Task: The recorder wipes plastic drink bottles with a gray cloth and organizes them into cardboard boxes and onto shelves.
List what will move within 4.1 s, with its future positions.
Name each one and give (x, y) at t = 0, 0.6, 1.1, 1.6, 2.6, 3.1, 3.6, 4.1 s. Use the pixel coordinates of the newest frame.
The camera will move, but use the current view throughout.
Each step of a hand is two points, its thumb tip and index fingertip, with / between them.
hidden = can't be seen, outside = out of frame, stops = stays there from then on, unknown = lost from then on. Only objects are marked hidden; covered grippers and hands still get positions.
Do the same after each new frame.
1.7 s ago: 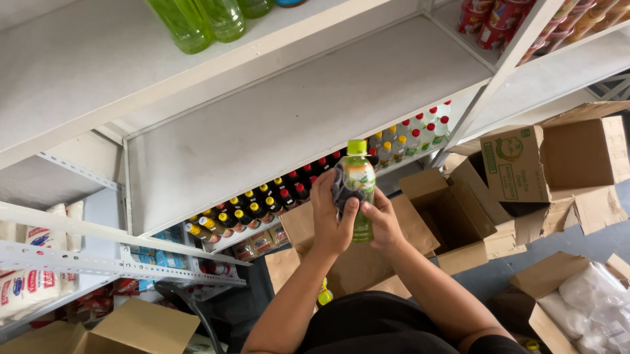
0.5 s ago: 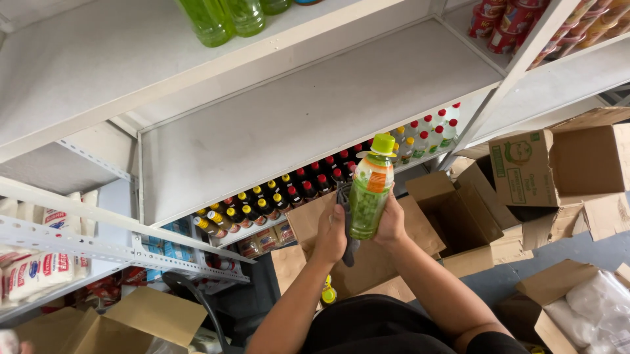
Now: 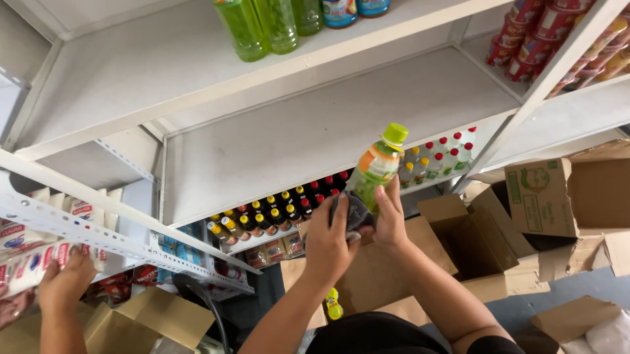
gray cloth: (352, 213) (304, 174) (208, 79) (183, 59) (200, 2) outside outside outside
green drink bottle with lime cap: (374, 175) (325, 153) (223, 34) (194, 3) outside outside outside outside
left hand: (355, 232)/(342, 196) (334, 185)/(297, 143) (252, 78)/(193, 39) (210, 43)/(166, 3) outside outside outside (170, 17)/outside
right hand: (384, 185)/(381, 164) (327, 176)/(339, 148) (253, 80)/(253, 20) (210, 39)/outside (215, 48)/(229, 16) (205, 49)/(220, 14) (208, 51)/(222, 14) (207, 46)/(202, 28)

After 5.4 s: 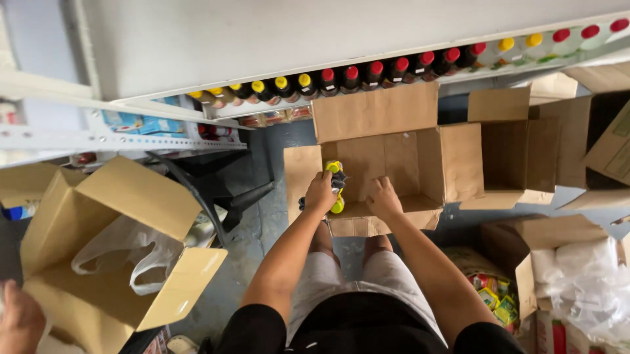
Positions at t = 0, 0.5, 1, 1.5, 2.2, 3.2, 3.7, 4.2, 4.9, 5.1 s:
gray cloth: (335, 183) (346, 173) (355, 171) (353, 182) (424, 206) (459, 183) (464, 221) (463, 254) (428, 226) (410, 205)
green drink bottle with lime cap: (334, 170) (335, 166) (371, 177) (392, 175) (401, 220) (397, 181) (444, 140) (455, 156) (446, 147) (428, 140)
left hand: (337, 191)/(332, 174) (341, 166)/(340, 161) (363, 179)/(358, 163) (394, 177)/(349, 117) (449, 223)/(449, 187) (465, 201)/(476, 148) (458, 232)/(475, 200) (464, 255)/(490, 238) (446, 235)/(415, 160) (424, 208)/(406, 146)
right hand: (367, 196)/(371, 179) (363, 204)/(368, 189) (357, 194)/(378, 159) (377, 195)/(404, 162) (422, 229)/(375, 196) (422, 187)/(381, 146) (518, 189)/(421, 118) (540, 215)/(440, 128) (481, 170)/(443, 124) (464, 154)/(430, 119)

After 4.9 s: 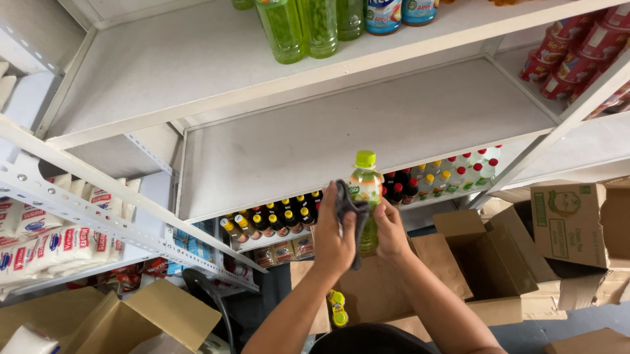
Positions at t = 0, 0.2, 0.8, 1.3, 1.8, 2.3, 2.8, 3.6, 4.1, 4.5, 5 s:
gray cloth: (349, 214) (342, 211) (336, 214) (336, 218) (341, 232) (342, 219) (328, 214) (320, 224) (332, 233) (345, 241) (363, 255)
green drink bottle with lime cap: (366, 201) (362, 204) (355, 213) (362, 210) (366, 197) (359, 201) (366, 205) (343, 220) (350, 222) (360, 230) (372, 242)
left hand: (355, 213)/(335, 186) (343, 203)/(335, 187) (342, 191)/(344, 188) (335, 204)/(345, 202) (340, 216)/(347, 216) (345, 210)/(334, 197) (326, 203)/(322, 194) (340, 218)/(320, 200) (350, 222)/(326, 208) (357, 227)/(338, 217) (379, 245)/(353, 230)
right hand: (382, 204)/(363, 193) (378, 204)/(361, 196) (364, 223)/(351, 202) (380, 214)/(355, 199) (387, 210)/(367, 185) (364, 203)/(352, 191) (396, 194)/(351, 187) (364, 203)/(337, 204) (352, 224)/(339, 208) (363, 224)/(349, 210) (381, 234)/(361, 218)

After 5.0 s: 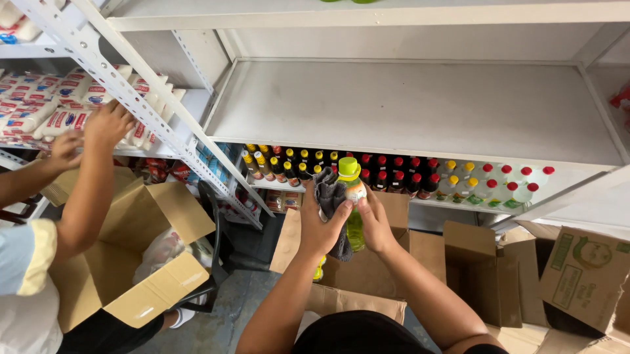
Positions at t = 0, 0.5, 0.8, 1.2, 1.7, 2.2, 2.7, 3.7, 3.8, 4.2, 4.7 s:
gray cloth: (332, 205) (349, 210) (366, 223) (364, 243) (343, 231) (308, 165) outside outside outside outside outside
green drink bottle with lime cap: (351, 203) (366, 209) (392, 194) (386, 192) (369, 189) (351, 159) outside outside outside outside outside
left hand: (349, 201)/(333, 180) (359, 202)/(350, 183) (372, 216)/(363, 200) (336, 205)/(367, 199) (325, 194)/(337, 191) (317, 153)/(306, 149) outside outside outside outside outside
right hand: (361, 197)/(352, 179) (386, 198)/(361, 200) (426, 192)/(391, 179) (384, 221)/(393, 173) (351, 210)/(363, 174) (328, 181)/(352, 137) (297, 36)/outside outside outside outside outside

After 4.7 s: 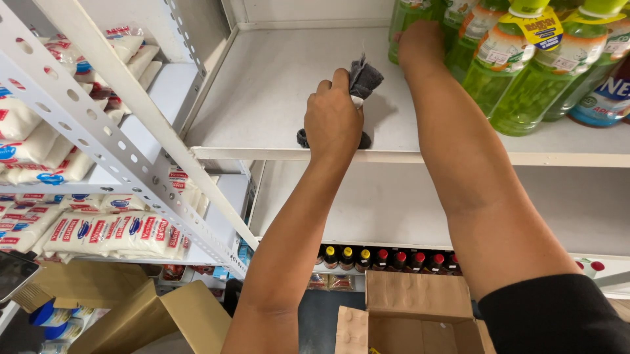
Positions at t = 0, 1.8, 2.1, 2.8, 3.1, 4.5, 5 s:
gray cloth: (361, 88) hidden (402, 281) outside outside (447, 320) (426, 295)
green drink bottle with lime cap: outside outside outside outside (370, 353) outside (444, 348)
right hand: (392, 39)/(411, 44) (404, 147)/(409, 151) (414, 273)/(418, 268) outside outside outside/(433, 320) (476, 349)/(419, 320)

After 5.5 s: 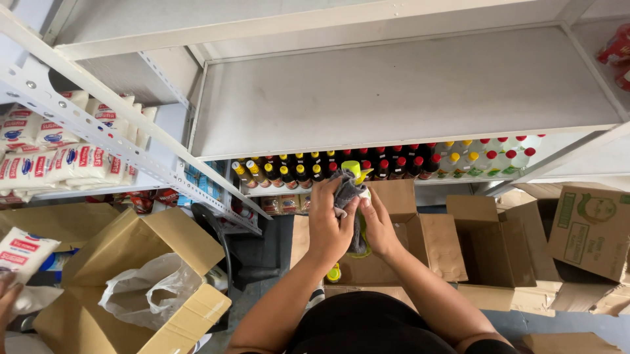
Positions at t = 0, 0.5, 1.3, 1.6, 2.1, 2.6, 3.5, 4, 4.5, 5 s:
gray cloth: (346, 200) (365, 207) (359, 206) (351, 210) (362, 203) (364, 215) (379, 216) (359, 233) (352, 205) (354, 191)
green drink bottle with lime cap: (356, 209) (363, 193) (362, 207) (369, 200) (371, 195) (373, 203) (382, 193) (379, 198) (359, 185) (355, 171)
left hand: (358, 198)/(341, 180) (373, 222)/(363, 197) (363, 212)/(353, 189) (356, 211)/(344, 189) (369, 205)/(351, 180) (369, 208)/(357, 187) (389, 229)/(368, 198) (363, 211)/(359, 198) (362, 207)/(341, 181) (364, 202)/(346, 173)
right hand: (366, 199)/(358, 185) (380, 198)/(358, 194) (377, 199)/(361, 185) (385, 201)/(364, 184) (389, 188)/(370, 183) (394, 192)/(365, 193) (402, 189)/(379, 190) (407, 186)/(375, 183) (372, 190)/(355, 188) (369, 179)/(348, 180)

